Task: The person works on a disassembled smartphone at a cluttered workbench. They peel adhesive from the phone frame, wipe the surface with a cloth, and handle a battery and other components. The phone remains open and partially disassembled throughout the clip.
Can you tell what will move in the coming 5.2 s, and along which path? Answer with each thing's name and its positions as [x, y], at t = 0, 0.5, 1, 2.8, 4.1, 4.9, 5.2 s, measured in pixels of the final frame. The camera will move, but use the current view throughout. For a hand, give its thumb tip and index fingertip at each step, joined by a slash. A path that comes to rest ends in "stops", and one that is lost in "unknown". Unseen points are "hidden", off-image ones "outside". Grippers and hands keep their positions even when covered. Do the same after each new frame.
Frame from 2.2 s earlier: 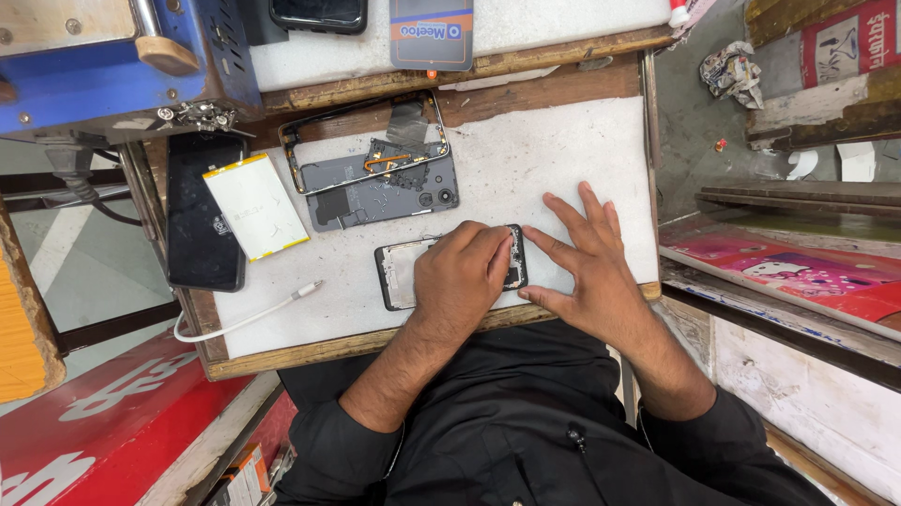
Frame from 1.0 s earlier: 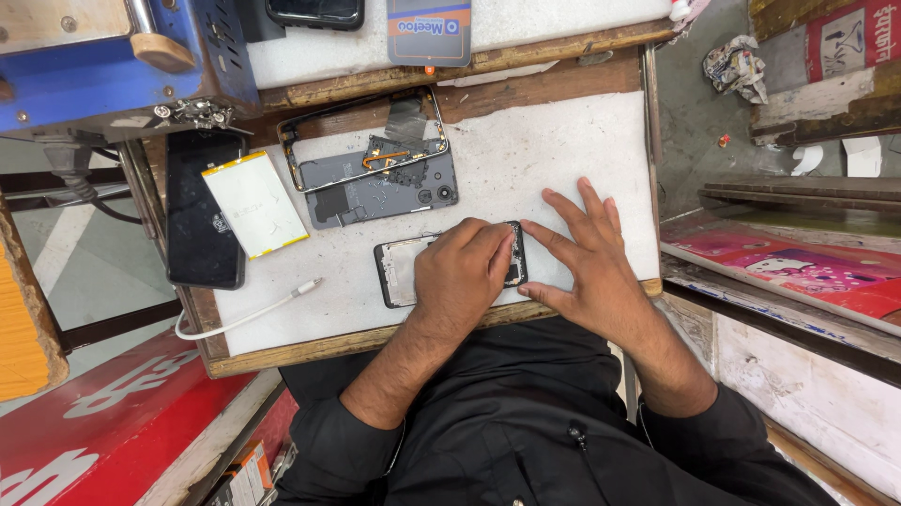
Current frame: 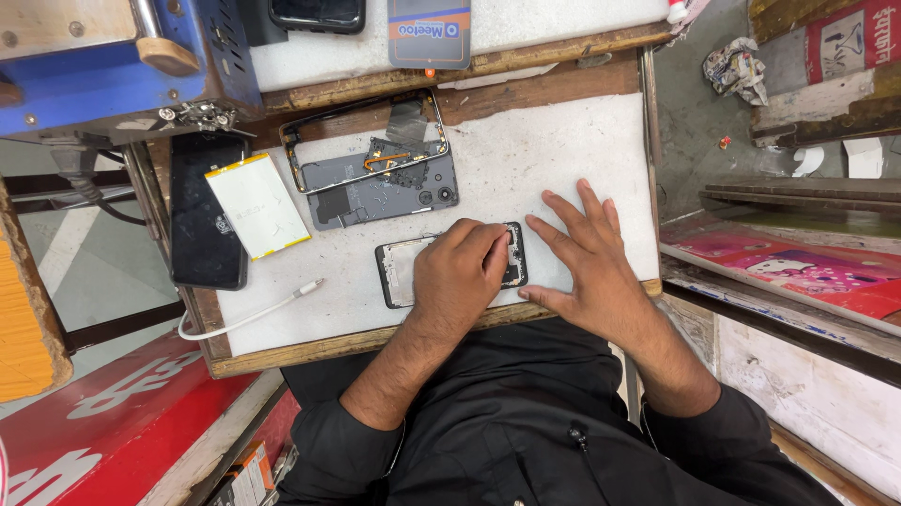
phone chassis with black and silver plate: [422, 268] [425, 266] [452, 262] [436, 268] [460, 260] [439, 265] [438, 266]
left hand: [506, 240]/[501, 230] [506, 237]/[497, 231] [394, 264]/[388, 248] [426, 273]/[422, 261] [449, 241]/[441, 241] [407, 243]/[402, 246] [367, 290]/[361, 287]
right hand: [522, 301]/[526, 224] [509, 299]/[515, 217] [508, 299]/[513, 219] outside [505, 299]/[513, 220] stops

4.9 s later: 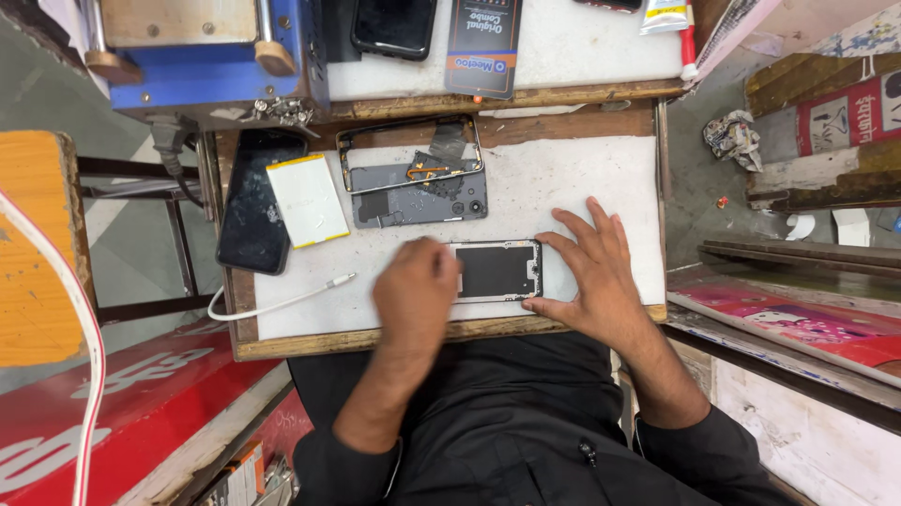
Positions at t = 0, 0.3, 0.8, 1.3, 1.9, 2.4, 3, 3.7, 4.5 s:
phone chassis with black and silver plate: [473, 273] [472, 273] [463, 292] [479, 240] [507, 231] [511, 228] [514, 227] [494, 239] [449, 241]
left hand: [446, 250]/[442, 252] [407, 288]/[402, 286] [443, 302]/[436, 291] [465, 232]/[460, 217] [502, 193]/[498, 181] [514, 201]/[508, 192] [509, 198]/[505, 189] [486, 261]/[490, 246] [487, 262]/[485, 246]
right hand: [526, 309]/[540, 236] [527, 308]/[540, 238] [512, 312]/[515, 244] [493, 251]/[497, 211] [494, 257]/[503, 208] [500, 258]/[502, 213] [500, 259]/[504, 212] [529, 243]/[512, 211] [499, 257]/[483, 229]

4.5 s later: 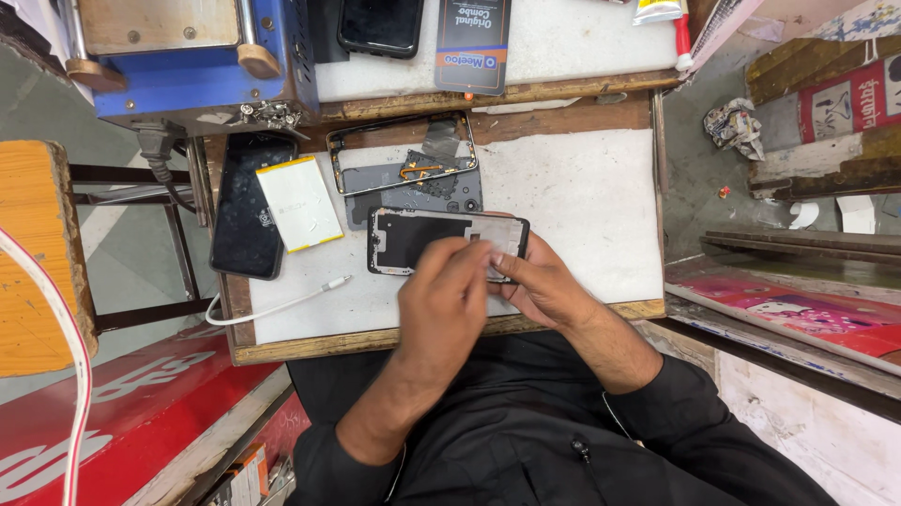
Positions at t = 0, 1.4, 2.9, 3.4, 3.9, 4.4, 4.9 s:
phone chassis with black and silver plate: [448, 239] [459, 241] [461, 232] [456, 222] [456, 248] [468, 243] [504, 237]
left hand: [485, 260]/[483, 243] [399, 212]/[391, 202] [433, 209]/[429, 204] [534, 261]/[531, 252] [456, 260]/[452, 255] [397, 253]/[398, 240] [408, 275]/[404, 270]
right hand: [498, 254]/[482, 226] [500, 263]/[485, 217] [501, 264]/[490, 212] [501, 260]/[496, 204] [498, 282]/[498, 230] [495, 266]/[499, 210] [518, 260]/[526, 198]

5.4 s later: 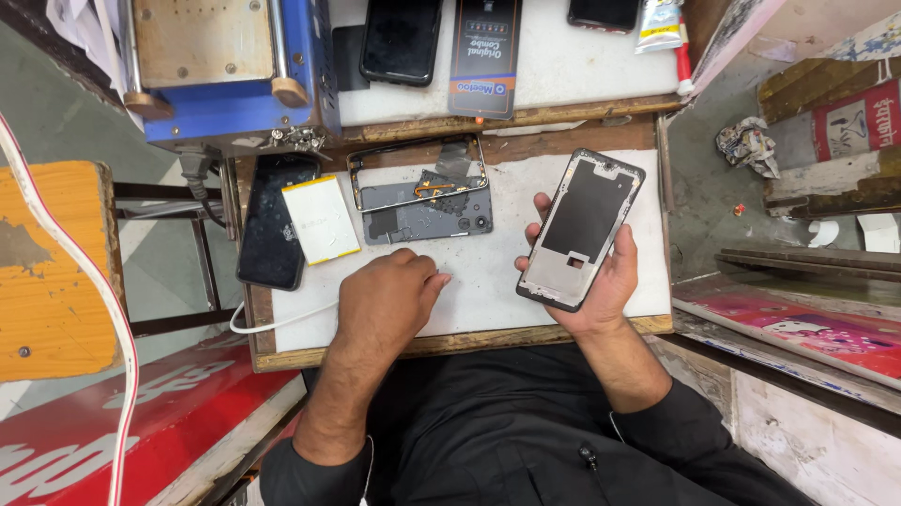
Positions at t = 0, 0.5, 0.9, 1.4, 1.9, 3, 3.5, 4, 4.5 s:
phone chassis with black and silver plate: [580, 231] [567, 225] [552, 219] [553, 208] [524, 253] [493, 245] [527, 235] [530, 229] [537, 232]
pink patterned cloth: hidden hidden outside outside [416, 396] [427, 331] [439, 330] [437, 321] [398, 328]
left hand: [443, 270]/[429, 270] [468, 55]/[461, 14] outside outside [404, 334]/[406, 328] [519, 305]/[526, 280] [539, 325]/[553, 306] [529, 321]/[537, 307] [491, 283]/[496, 269]
right hand: [627, 222]/[562, 187] [617, 208]/[551, 182] [598, 194]/[537, 176] [601, 182]/[537, 162] [563, 221]/[493, 218] [541, 217]/[459, 218] [566, 219]/[491, 191] [586, 227]/[505, 188] [590, 230]/[495, 212]

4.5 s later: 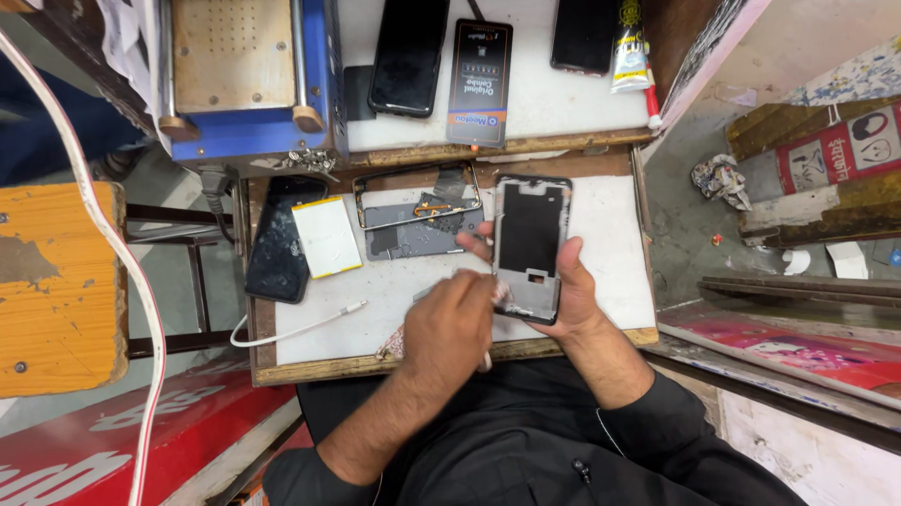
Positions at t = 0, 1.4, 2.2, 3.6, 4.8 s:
phone chassis with black and silver plate: [531, 249] [544, 255] [542, 258] [488, 303] [486, 306]
pink patterned cloth: [398, 342] [437, 319] outside [421, 39] [421, 39]
left hand: [488, 297]/[493, 283] [493, 345]/[499, 325] [423, 154]/[432, 99] [459, 359]/[447, 295] [454, 363]/[450, 297]
right hand: [579, 246]/[492, 231] [595, 247]/[532, 203] [590, 233]/[520, 218] [549, 245]/[516, 248] [538, 262]/[512, 264]

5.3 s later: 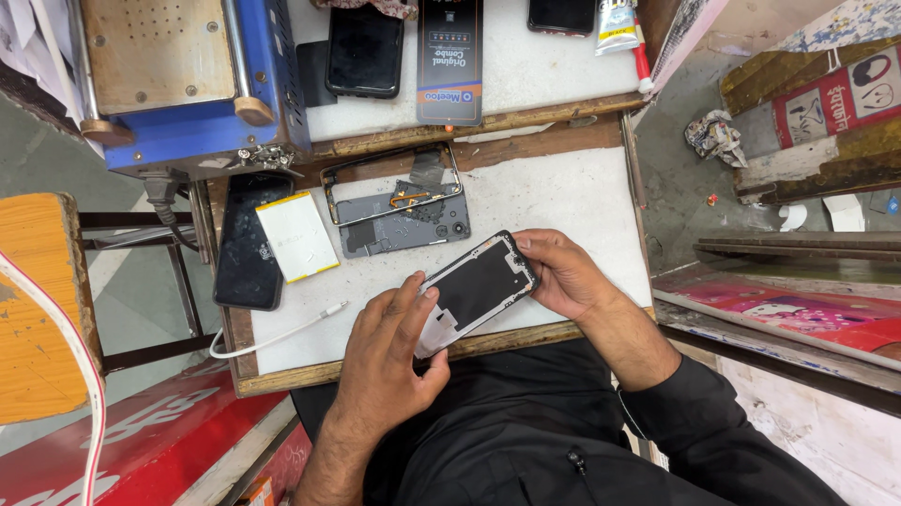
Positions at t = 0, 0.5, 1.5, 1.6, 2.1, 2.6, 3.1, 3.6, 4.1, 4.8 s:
phone chassis with black and silver plate: [472, 292] [473, 285] [357, 295] [384, 289] [481, 251] [506, 242] [512, 229] [503, 237] [500, 243] [462, 241]
left hand: [441, 351]/[431, 289] [435, 329]/[437, 284] [351, 375]/[281, 287] [369, 362]/[315, 269] [476, 312]/[423, 262] [347, 279]/[340, 269] [383, 276]/[379, 274] [330, 223]/[315, 205] [486, 317]/[458, 256] [415, 289]/[456, 259]
right hand: [524, 240]/[498, 243] [527, 234]/[508, 244] [492, 322]/[468, 306] [488, 288]/[469, 265] [494, 284]/[481, 250] [519, 272]/[509, 239] [522, 262]/[516, 231] [514, 267]/[506, 239] [507, 282]/[495, 248] [479, 291]/[466, 271]

